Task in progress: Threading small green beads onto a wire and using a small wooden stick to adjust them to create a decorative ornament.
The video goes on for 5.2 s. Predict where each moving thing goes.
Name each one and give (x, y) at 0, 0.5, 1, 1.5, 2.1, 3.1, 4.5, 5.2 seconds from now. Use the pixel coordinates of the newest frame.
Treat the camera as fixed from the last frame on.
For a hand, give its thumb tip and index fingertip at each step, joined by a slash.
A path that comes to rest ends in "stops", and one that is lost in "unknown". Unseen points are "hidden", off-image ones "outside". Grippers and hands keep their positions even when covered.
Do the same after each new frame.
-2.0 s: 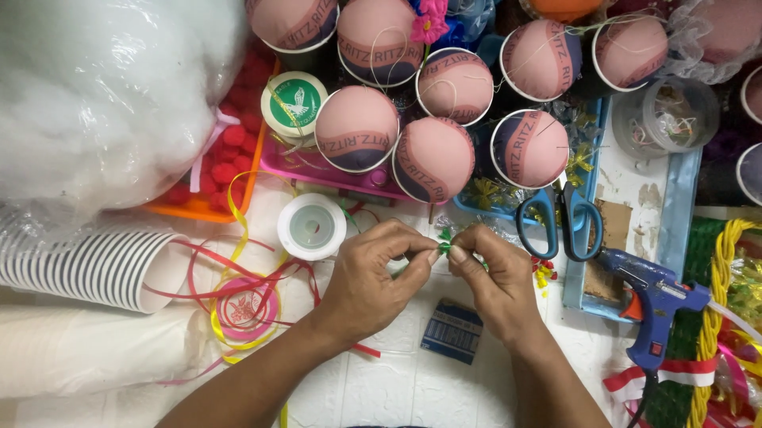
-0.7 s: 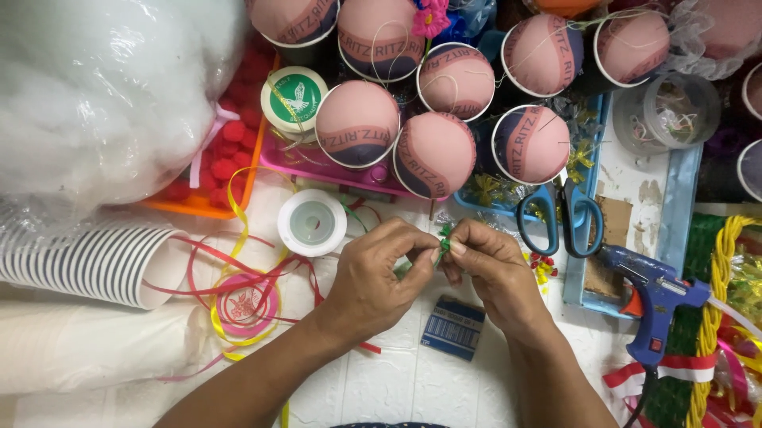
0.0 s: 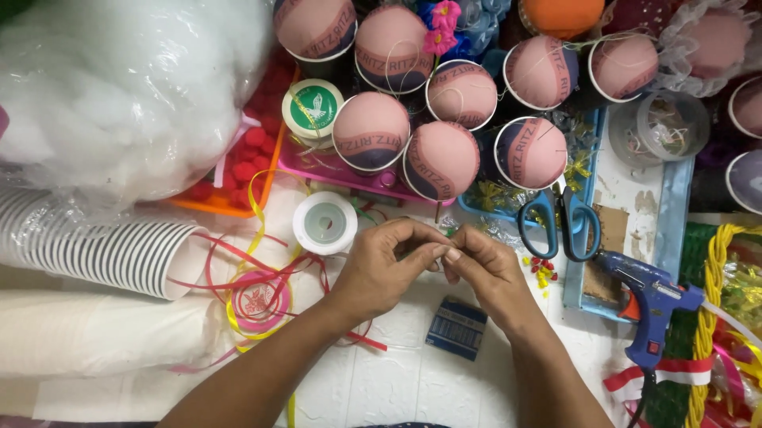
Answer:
green ribbon with small bow: (450, 241) (447, 243) (445, 244) (442, 246) (448, 248) (444, 246) (446, 247) (448, 261)
left hand: (441, 249)/(448, 240) (437, 248)/(450, 235) (431, 260)/(439, 248) (431, 250)/(440, 249) (437, 249)/(445, 248) (432, 252)/(441, 247) (440, 255)/(450, 255) (444, 269)/(446, 279)
right hand: (449, 250)/(442, 263) (453, 254)/(448, 262) (449, 263)/(444, 268) (477, 238)/(465, 234) (460, 249)/(454, 250) (461, 248)/(449, 240) (464, 246)/(449, 235) (455, 259)/(448, 254)

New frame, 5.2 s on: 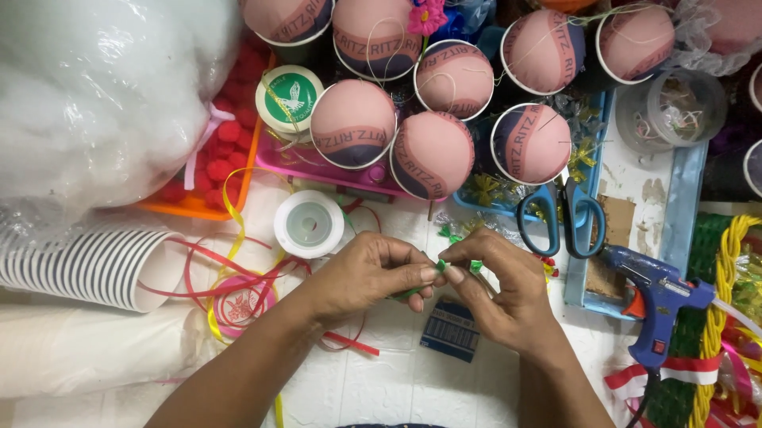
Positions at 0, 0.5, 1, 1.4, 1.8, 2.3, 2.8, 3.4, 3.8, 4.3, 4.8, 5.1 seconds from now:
green ribbon with small bow: (441, 266) (442, 268) (440, 261) (439, 253) (439, 252) (441, 252) (439, 254) (436, 242) (439, 245) (441, 250) stops
thin wooden stick: hidden hidden (516, 322) (516, 322) (516, 322) (533, 290) (579, 289) (558, 276) (551, 287) (568, 285) (554, 276) (550, 275)
blue-handled scissors: (562, 213) (562, 213) (560, 209) (547, 198) (569, 215) stops
left hand: (437, 273)/(439, 283) (436, 277)/(440, 284) (436, 270)/(434, 287) (434, 264)/(441, 273) (434, 263)/(439, 273) (437, 263)/(445, 269) (433, 267)/(441, 276) (431, 254)/(444, 258) (436, 255)/(442, 250) (440, 264)/(450, 266) stops
right hand: (448, 266)/(440, 260) (454, 265)/(442, 257) (592, 217)/(598, 207) (554, 216)/(584, 172) (568, 236)/(596, 229) (533, 304)/(536, 304) (621, 291)/(586, 281) (604, 279)/(575, 272) (580, 290)/(551, 283) (610, 295)/(580, 283) (599, 285)/(571, 276) (593, 284)/(567, 274)

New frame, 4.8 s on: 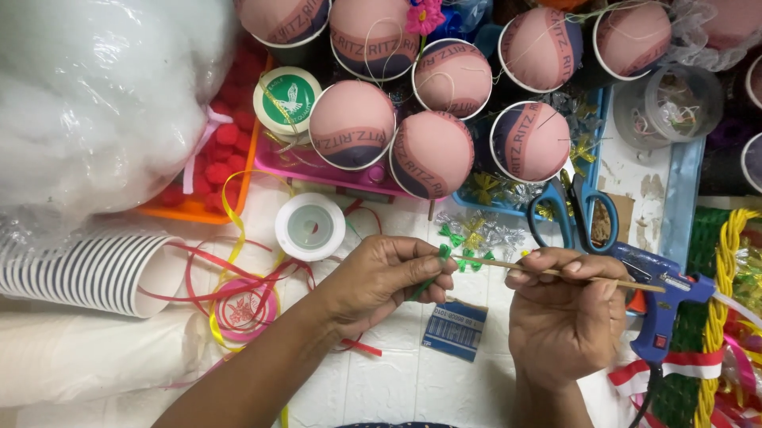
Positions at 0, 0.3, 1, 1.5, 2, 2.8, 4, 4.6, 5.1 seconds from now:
green ribbon with small bow: (444, 252) (445, 253) (444, 250) (444, 250) (446, 249) (445, 249) (444, 254) (445, 249) (463, 275)
thin wooden stick: (557, 273) (553, 272) (551, 271) (553, 271) (553, 270) (553, 271) (463, 266) (466, 261) (554, 268)
left hand: (440, 265)/(449, 268) (441, 266)/(450, 270) (440, 264)/(452, 268) (438, 263)/(450, 267) (439, 263)/(450, 267) (440, 262)/(451, 264) (437, 266)/(448, 272) (438, 260)/(445, 266) (453, 284)/(465, 275)
right hand: (602, 281)/(574, 273) (595, 280)/(569, 271) (592, 280)/(564, 271) (593, 282)/(569, 271) (595, 281)/(569, 269) (595, 280)/(568, 271) (471, 273)/(461, 256) (473, 269)/(464, 249) (568, 252)/(529, 249)

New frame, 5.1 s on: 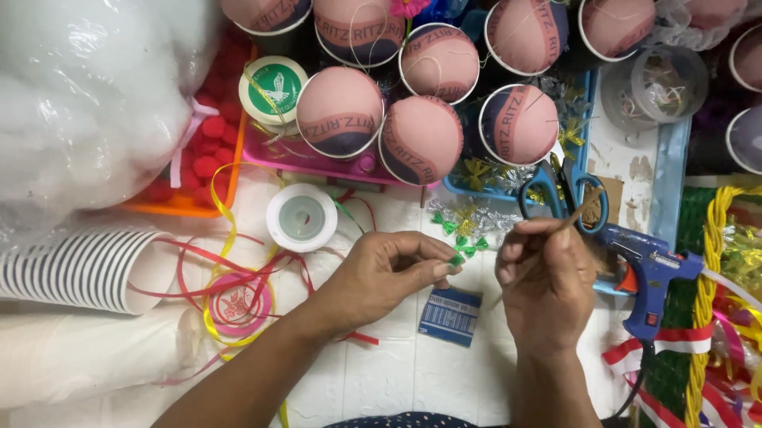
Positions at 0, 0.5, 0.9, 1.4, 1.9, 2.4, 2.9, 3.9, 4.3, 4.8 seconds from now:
green ribbon with small bow: (456, 260) (463, 286) (449, 261) (456, 263) (454, 264) (465, 274) (444, 253) (442, 248) stops
thin wooden stick: (545, 247) (466, 238) (431, 212) (430, 222) (434, 218) (480, 217) (584, 283) (540, 289) (541, 293) (535, 288)
left hand: (447, 269)/(458, 260) (455, 287)/(463, 288) (439, 264)/(444, 262) (443, 273)/(453, 272) (441, 271)/(450, 268) (456, 277)/(462, 275) (427, 252)/(432, 255) stops
right hand: (559, 233)/(521, 231) (475, 258)/(452, 222) (452, 294)/(440, 294) (459, 279)/(449, 291) (552, 286)/(556, 276) (475, 226)/(461, 231) (548, 280)/(582, 273) (502, 281)/(526, 272) (506, 284)/(523, 272) (500, 281)/(521, 272)

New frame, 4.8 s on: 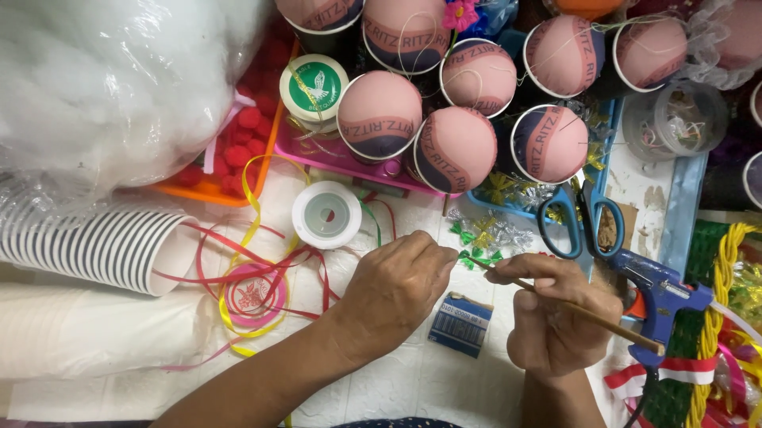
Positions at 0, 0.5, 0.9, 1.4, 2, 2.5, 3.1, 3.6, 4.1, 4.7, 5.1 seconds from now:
green ribbon with small bow: (463, 254) (463, 255) (463, 254) (462, 253) (462, 253) (460, 251) (460, 249) (457, 242) (458, 245) (468, 276) (475, 296)
thin wooden stick: (562, 302) (561, 304) (554, 304) (560, 305) (554, 311) (553, 310) (527, 321) (507, 318) (516, 303) (508, 267) (506, 246)
left hand: (450, 257)/(448, 263) (450, 257)/(451, 261) (450, 257)/(445, 266) (448, 255)/(449, 259) (447, 253)/(445, 259) (446, 252)/(445, 253) (442, 247)/(437, 266) (443, 244)/(443, 251) (444, 252)/(443, 258) (463, 295)/(465, 300) (464, 300)/(462, 314)
right hand: (526, 293)/(549, 285) (526, 293)/(551, 288) (519, 293)/(538, 289) (525, 297)/(549, 289) (517, 297)/(543, 292) (519, 300)/(527, 296) (500, 297)/(515, 302) (493, 291)/(489, 297) (502, 282)/(497, 291) (490, 268)/(485, 271) (489, 256)/(480, 250)

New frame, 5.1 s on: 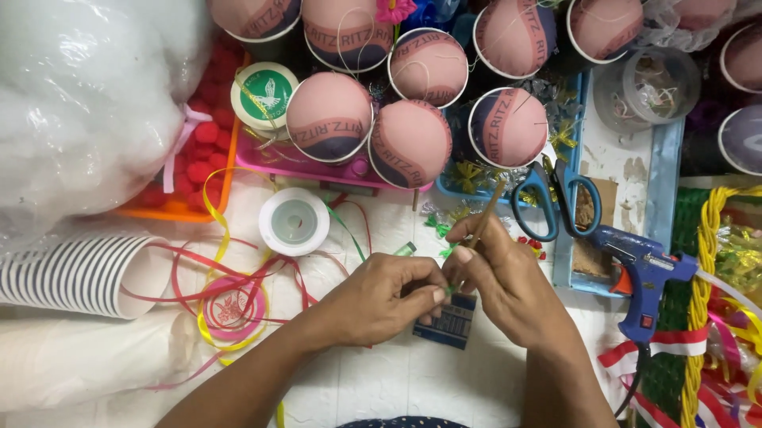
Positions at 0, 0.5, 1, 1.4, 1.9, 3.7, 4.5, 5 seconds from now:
green ribbon with small bow: (449, 289) (451, 313) (452, 310) (455, 323) (449, 301) (459, 258) (461, 253) (455, 249)
thin wooden stick: (476, 235) (452, 261) (453, 261) (444, 269) (554, 218) (497, 225) (498, 221) (487, 219)
left hand: (438, 293)/(437, 308) (437, 315)/(427, 327) (438, 312)/(434, 326) (440, 324)/(435, 338) (437, 303)/(442, 319) outside/(721, 404) (491, 144)/(490, 121) unknown
right hand: (458, 248)/(452, 242) (441, 263)/(432, 263) (440, 262)/(414, 236) (437, 271)/(405, 241) (532, 226)/(512, 214) (481, 244)/(472, 255) (484, 239)/(477, 248) (475, 237)/(467, 244)

